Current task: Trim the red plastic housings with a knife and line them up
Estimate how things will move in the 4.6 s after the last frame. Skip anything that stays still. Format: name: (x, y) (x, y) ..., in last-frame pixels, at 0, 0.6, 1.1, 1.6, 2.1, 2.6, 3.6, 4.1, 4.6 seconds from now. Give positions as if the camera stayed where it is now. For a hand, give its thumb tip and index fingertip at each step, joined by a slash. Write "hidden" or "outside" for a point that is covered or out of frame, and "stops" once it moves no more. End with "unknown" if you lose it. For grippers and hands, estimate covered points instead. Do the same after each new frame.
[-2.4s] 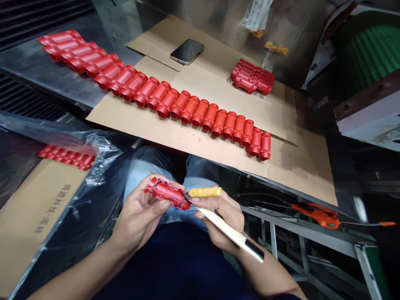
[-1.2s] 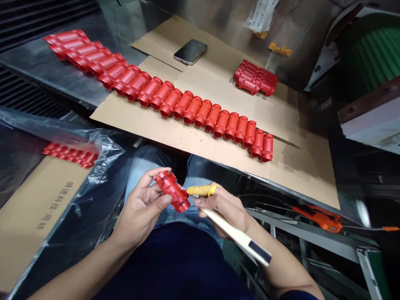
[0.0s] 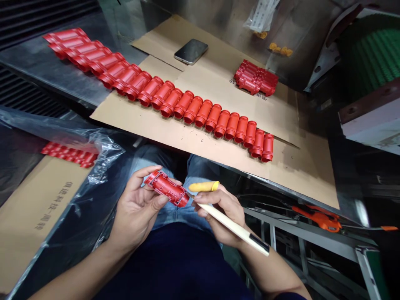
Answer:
cream utility knife: (230, 224) (231, 214) (229, 208) (225, 222) (218, 240) (223, 223) (214, 241) (222, 246) (223, 236)
red plastic housing: (168, 188) (169, 190) (167, 187) (165, 186) (168, 187) (172, 188) (162, 198) stops
left hand: (169, 192)/(159, 169) (170, 190)/(165, 165) (168, 191)/(159, 165) (167, 188)/(158, 165) (169, 185)/(166, 167) (172, 187)/(171, 166) (171, 205)/(156, 185) (171, 205)/(154, 185) (172, 205)/(158, 180)
right hand: (197, 210)/(195, 201) (196, 206)/(194, 199) (198, 200)/(196, 191) (194, 209)/(189, 199) (192, 210)/(181, 207) (195, 196)/(188, 189) (186, 213)/(178, 204) (195, 215)/(184, 204) (189, 217)/(183, 208)

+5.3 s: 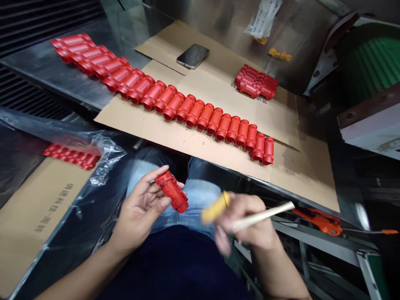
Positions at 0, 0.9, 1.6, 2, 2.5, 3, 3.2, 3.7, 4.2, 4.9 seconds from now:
cream utility knife: (253, 219) (305, 181) (284, 156) (281, 151) (248, 199) (234, 209) (232, 210) (230, 195) (212, 195) (223, 202)
red plastic housing: (172, 192) (283, 174) (277, 156) stops
red plastic housing: (248, 88) (248, 88) (247, 88) (238, 104) (188, 188) (187, 193) (184, 191) (175, 182) (180, 184) (180, 187)
left hand: (169, 197)/(165, 168) (241, 166)/(251, 131) (244, 90)/(246, 85) (240, 106)/(229, 102) (182, 193)/(183, 183) (173, 193)/(173, 193) (184, 200)/(171, 177) (173, 177)/(171, 170) (176, 179)/(175, 178) (176, 179)/(176, 181)
right hand: (239, 243)/(221, 231) (282, 174)/(276, 179) (280, 157)/(275, 166) (280, 152)/(277, 160) (228, 184)/(212, 193) (205, 193)/(204, 204) (200, 197)/(199, 204) (203, 185)/(205, 197) (183, 191)/(187, 200) (189, 196)/(186, 194)

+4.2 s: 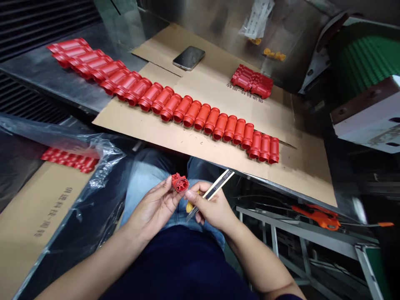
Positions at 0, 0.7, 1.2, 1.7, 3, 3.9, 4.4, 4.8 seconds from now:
cream utility knife: (211, 193) (222, 199) (189, 220) (210, 192) (222, 235) (218, 234) (221, 234) (216, 245)
red plastic housing: (179, 183) (180, 186) (182, 189) (177, 183) (170, 188) stops
left hand: (176, 179)/(174, 177) (176, 178)/(176, 181) (181, 183)/(179, 185) (170, 183)/(173, 173) (168, 184)/(165, 169) (170, 183)/(167, 168) (170, 183)/(168, 169) (171, 182)/(169, 171)
right hand: (182, 190)/(187, 199) (189, 194)/(186, 193) (190, 194)/(189, 196) (178, 194)/(186, 200) (192, 222)/(184, 212) (188, 223)/(180, 212) (191, 222)/(183, 214) (193, 211)/(187, 204)

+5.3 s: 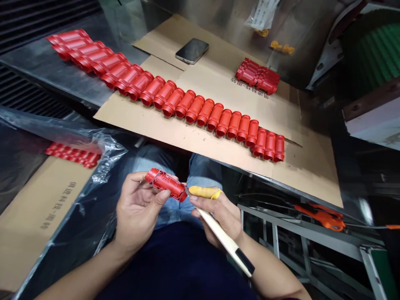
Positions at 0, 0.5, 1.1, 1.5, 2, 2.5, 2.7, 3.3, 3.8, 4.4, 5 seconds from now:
cream utility knife: (221, 234) (220, 239) (224, 236) (217, 244) (219, 240) (226, 230) (226, 230) (224, 256) (215, 242) (216, 241) (228, 219)
red plastic housing: (166, 184) (165, 185) (163, 185) (168, 183) (171, 181) (168, 183) (168, 183) (174, 185) (177, 197) (177, 196) (178, 190)
left hand: (171, 189)/(156, 178) (171, 191)/(156, 179) (168, 189)/(151, 179) (170, 182)/(158, 171) (175, 187)/(163, 175) (173, 184)/(161, 176) (173, 186)/(160, 177) (171, 180)/(170, 169) (181, 185)/(191, 180) (180, 184)/(190, 180) (178, 179)/(181, 172)
right hand: (195, 211)/(189, 198) (196, 213)/(189, 199) (196, 212)/(192, 202) (194, 209)/(184, 203) (213, 260)/(192, 250) (198, 208)/(191, 198) (199, 210)/(192, 199) (187, 258)/(179, 258) (175, 234)/(170, 221) (182, 229)/(174, 224) (198, 211)/(194, 204)

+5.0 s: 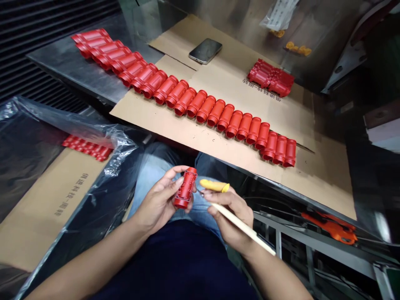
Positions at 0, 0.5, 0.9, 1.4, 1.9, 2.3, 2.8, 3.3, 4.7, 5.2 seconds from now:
cream utility knife: (236, 222) (224, 234) (224, 238) (227, 236) (248, 203) (229, 230) (232, 231) (231, 236) (253, 207) (230, 189)
left hand: (187, 177)/(189, 170) (190, 197)/(183, 191) (190, 197)/(183, 191) (191, 197)/(183, 192) (189, 195)/(182, 190) (191, 194)/(185, 189) (190, 197)/(186, 190) (190, 195)/(185, 189) (184, 190)/(177, 177) (177, 189)/(194, 180)
right hand: (206, 211)/(203, 204) (196, 211)/(194, 198) (199, 210)/(195, 200) (199, 213)/(195, 200) (223, 192)/(220, 183) (202, 210)/(198, 199) (205, 208)/(201, 199) (203, 212)/(199, 200) (250, 229)/(235, 220) (201, 188)/(205, 194)

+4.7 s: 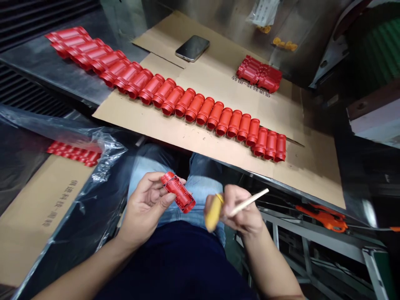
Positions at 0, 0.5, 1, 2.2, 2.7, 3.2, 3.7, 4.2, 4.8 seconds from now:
cream utility knife: (244, 204) (222, 187) (239, 218) (213, 236) (212, 236) (212, 262) (225, 238) (217, 243) (218, 271)
red plastic housing: (178, 193) (178, 194) (169, 185) (177, 194) (176, 196) (175, 192) (173, 188) (175, 195) (177, 192)
left hand: (175, 192)/(168, 179) (167, 191)/(186, 180) (175, 186)/(169, 177) (179, 181)/(190, 177) (177, 182)/(189, 177) unknown
right hand: (240, 227)/(228, 218) (192, 188)/(198, 194) (203, 206)/(201, 199) (178, 229)/(169, 208) (177, 223)/(168, 216) (174, 232)/(163, 219) (186, 225)/(179, 215) (178, 227)/(172, 214) (169, 275)/(160, 272)

